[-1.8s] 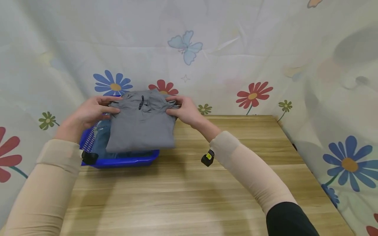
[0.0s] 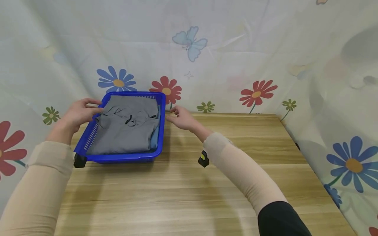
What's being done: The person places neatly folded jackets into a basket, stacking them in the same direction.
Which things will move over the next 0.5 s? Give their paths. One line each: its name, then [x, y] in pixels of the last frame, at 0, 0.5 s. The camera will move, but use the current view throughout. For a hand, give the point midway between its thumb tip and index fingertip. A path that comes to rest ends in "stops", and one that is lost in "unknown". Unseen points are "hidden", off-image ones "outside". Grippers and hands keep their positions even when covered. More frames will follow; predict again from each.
left hand: [102, 105] [117, 111]
right hand: [166, 114] [178, 119]

